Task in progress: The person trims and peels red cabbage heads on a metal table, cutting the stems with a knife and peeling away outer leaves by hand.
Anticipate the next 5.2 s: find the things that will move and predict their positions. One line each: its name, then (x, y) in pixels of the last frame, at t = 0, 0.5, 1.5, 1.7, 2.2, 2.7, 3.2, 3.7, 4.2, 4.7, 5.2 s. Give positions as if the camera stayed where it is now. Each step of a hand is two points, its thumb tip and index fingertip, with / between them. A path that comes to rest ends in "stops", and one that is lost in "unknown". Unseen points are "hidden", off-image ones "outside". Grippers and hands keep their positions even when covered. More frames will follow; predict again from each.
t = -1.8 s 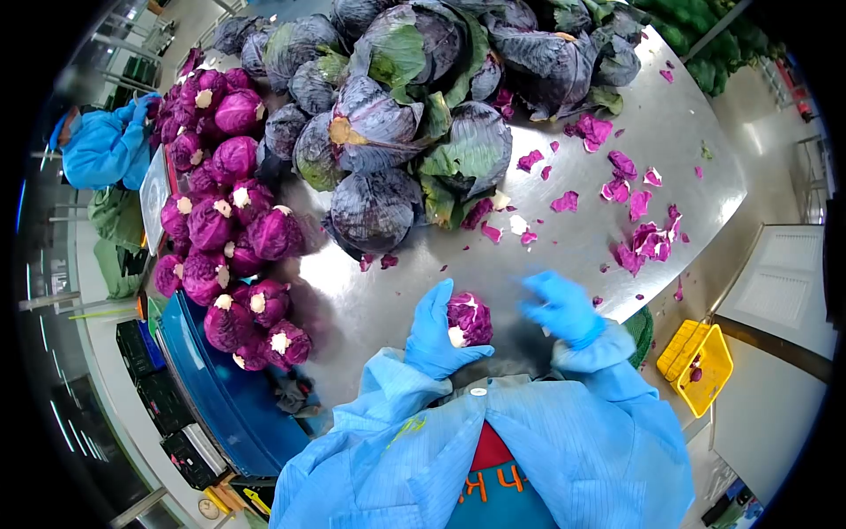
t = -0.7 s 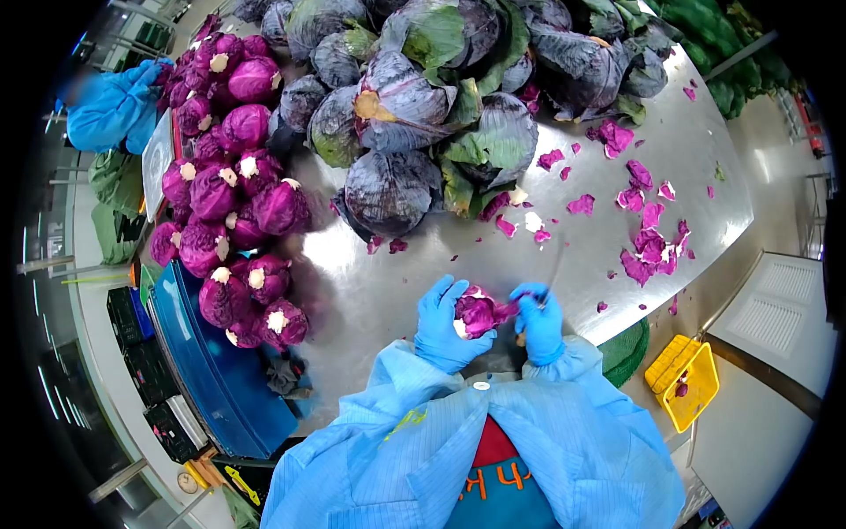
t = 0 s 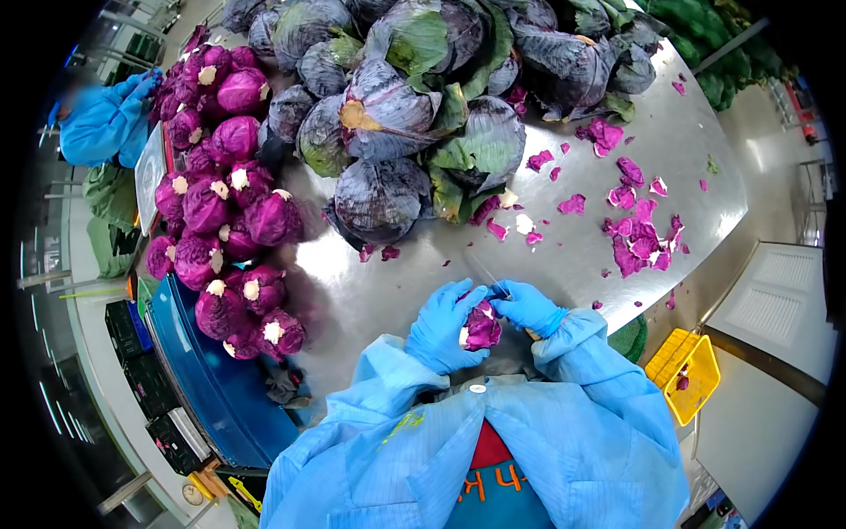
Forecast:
small peeled red cabbage: (480, 327) (479, 327) (439, 311) (444, 302) (435, 315) (457, 303) (452, 311) (452, 305) (454, 310) (467, 329) (477, 350)
curved knife with wooden handle: (500, 288) (483, 296) (483, 291) (506, 282) (607, 237) (503, 288) (503, 297) (542, 332) (515, 266) (477, 290) (505, 298)
torn purple cabbage leaf: hidden hidden hidden hidden (552, 236) (548, 185) stops
left hand: (484, 348)/(482, 289) (483, 347)/(481, 292) (445, 334)/(428, 267) (447, 336)/(425, 262) (421, 348)/(434, 274) (469, 346)/(424, 258) (459, 326)/(442, 290) (461, 351)/(435, 272) (455, 349)/(441, 275) (472, 360)/(459, 294) (464, 386)/(480, 313)
right hand: (487, 304)/(485, 296) (484, 317)/(488, 305) (465, 314)/(469, 297) (476, 299)/(481, 283) (568, 246)/(579, 230) (486, 300)/(486, 286) (491, 310)/(500, 309) (504, 334)/(511, 314) (492, 310)/(509, 266) (482, 333)/(477, 285) (489, 314)/(505, 308)

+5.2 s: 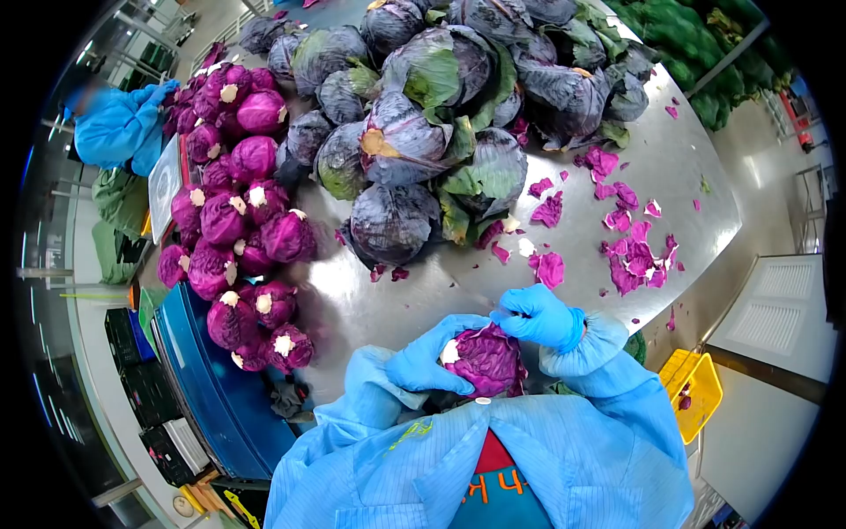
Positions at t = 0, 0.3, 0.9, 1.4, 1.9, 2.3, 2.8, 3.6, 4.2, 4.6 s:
small peeled red cabbage: (482, 360) (481, 360) (473, 354) (468, 343) (471, 341) (473, 339) (417, 339) (336, 289) (309, 282) (306, 288)
curved knife with wooden handle: (509, 312) (513, 312) (481, 333) (475, 334) (478, 328) (501, 313) (668, 254) (518, 355) (596, 278) (575, 271)
left hand: (471, 393)/(485, 326) (468, 390)/(484, 320) (472, 374)/(477, 324) (483, 364)/(460, 312) (484, 360)/(460, 312) (481, 362)/(461, 313) (372, 330)/(425, 305) (347, 283)/(309, 268) (331, 284)/(285, 256) (385, 275)/(337, 243)
right hand: (494, 326)/(509, 321) (492, 329)/(502, 322) (492, 349)/(478, 333) (484, 341)/(477, 327) (486, 337)/(481, 324) (496, 316)/(499, 312) (665, 257)/(676, 244) (505, 331)/(502, 311) (583, 282)/(589, 262) (565, 271)/(572, 246)

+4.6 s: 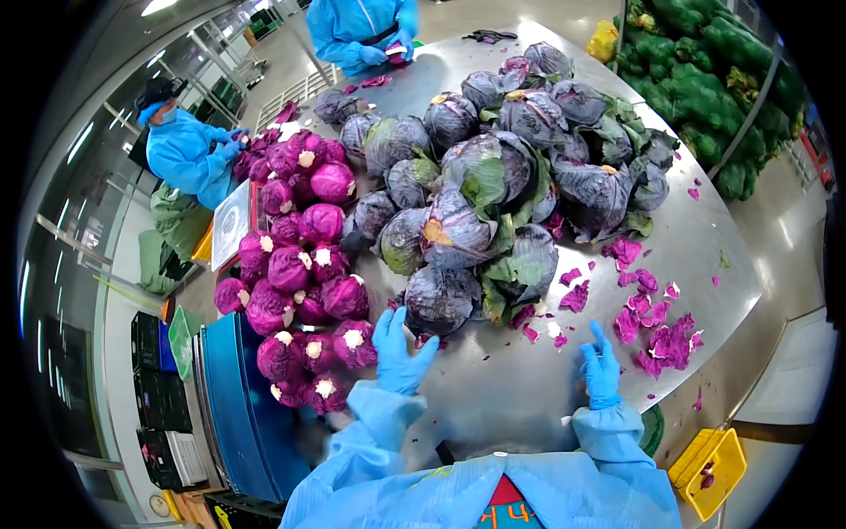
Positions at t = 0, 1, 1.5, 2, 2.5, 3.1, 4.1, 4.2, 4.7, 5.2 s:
dusky purple cabbage: (442, 299) (503, 391) (538, 397) (539, 389) (541, 396) (535, 398) (544, 428) (535, 431) (516, 403) (528, 396)
curved knife with wooden handle: (594, 349) (584, 352) (579, 354) (634, 352) (634, 384) hidden hidden (635, 350) (661, 436) (554, 404)
large dark outer cabbage leaves: hidden hidden hidden (596, 398) (586, 412) (613, 433) (599, 358) (611, 365) hidden hidden
left hand: (429, 340)/(393, 308) (492, 396)/(503, 357) (501, 381)/(498, 370) (567, 415)/(560, 374) (554, 415)/(546, 366) (554, 417)/(528, 367) (556, 452)/(555, 400) (550, 453)/(543, 401) (519, 428)/(501, 373) (543, 422)/(518, 361)
right hand: (584, 349)/(592, 327) (517, 430)/(536, 360) (550, 396)/(562, 354) (620, 390)/(617, 363) (611, 403)/(617, 387) (624, 406)/(653, 373) (605, 358)/(610, 357) (616, 369)/(625, 367) (653, 431)/(671, 420) (556, 426)/(558, 420)

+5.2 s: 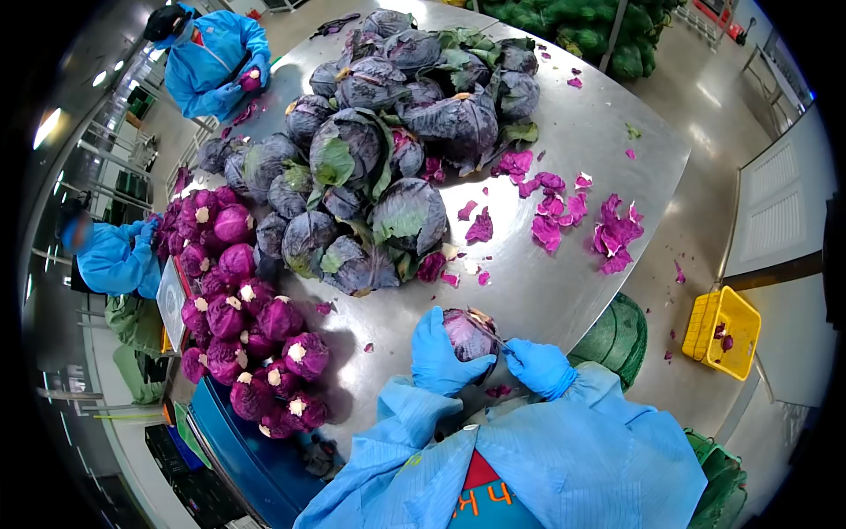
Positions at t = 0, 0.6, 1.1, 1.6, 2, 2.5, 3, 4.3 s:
dusky purple cabbage: (467, 339) (475, 332) (488, 333) (443, 367) (460, 355) stops
curved knife with wooden handle: (496, 337) (498, 328) (498, 309) (540, 308) (632, 182) (522, 197) (625, 301) hidden
bunch of purple leaf scraps: (615, 233) (615, 233) (615, 233) (615, 233) (608, 226) (511, 240) (602, 318) hidden
left hand: (489, 358)/(436, 310) (495, 346)/(451, 295) (509, 346)/(474, 290) (453, 393)/(413, 342) (482, 343)/(451, 282) (480, 245)/(461, 230) (607, 353)/(599, 330) (486, 496)/(485, 492)
right hand: (507, 357)/(509, 351) (510, 347)/(516, 340) (505, 330)/(510, 321) (523, 314)/(520, 301) (624, 205)/(627, 182) (538, 216)/(527, 209) (618, 326)/(614, 314) (664, 334)/(661, 334)

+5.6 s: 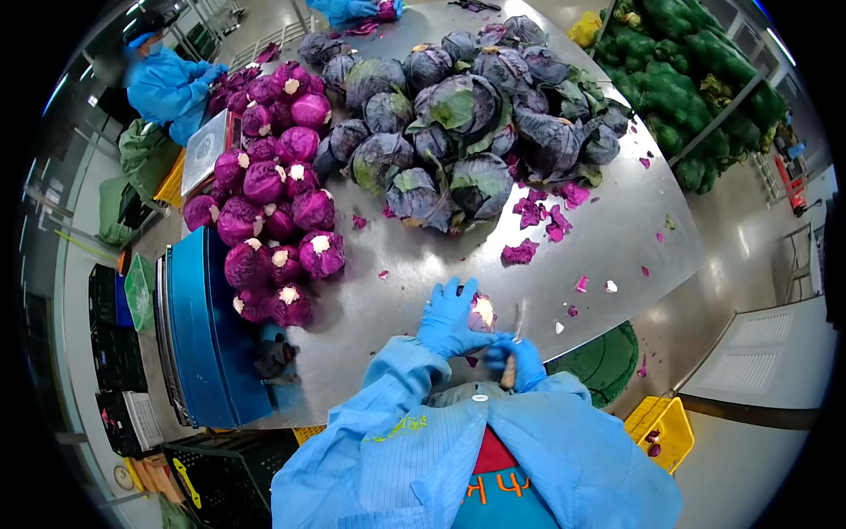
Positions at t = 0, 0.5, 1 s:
dusky purple cabbage: (473, 315) (459, 327) (477, 335)
curved knife with wooden handle: (516, 337) (535, 302) (492, 319)
left hand: (488, 339)/(470, 281) (471, 345)/(443, 283) (500, 351)/(462, 297)
right hand: (502, 341)/(498, 335) (523, 309)/(522, 295) (497, 332)/(506, 306)

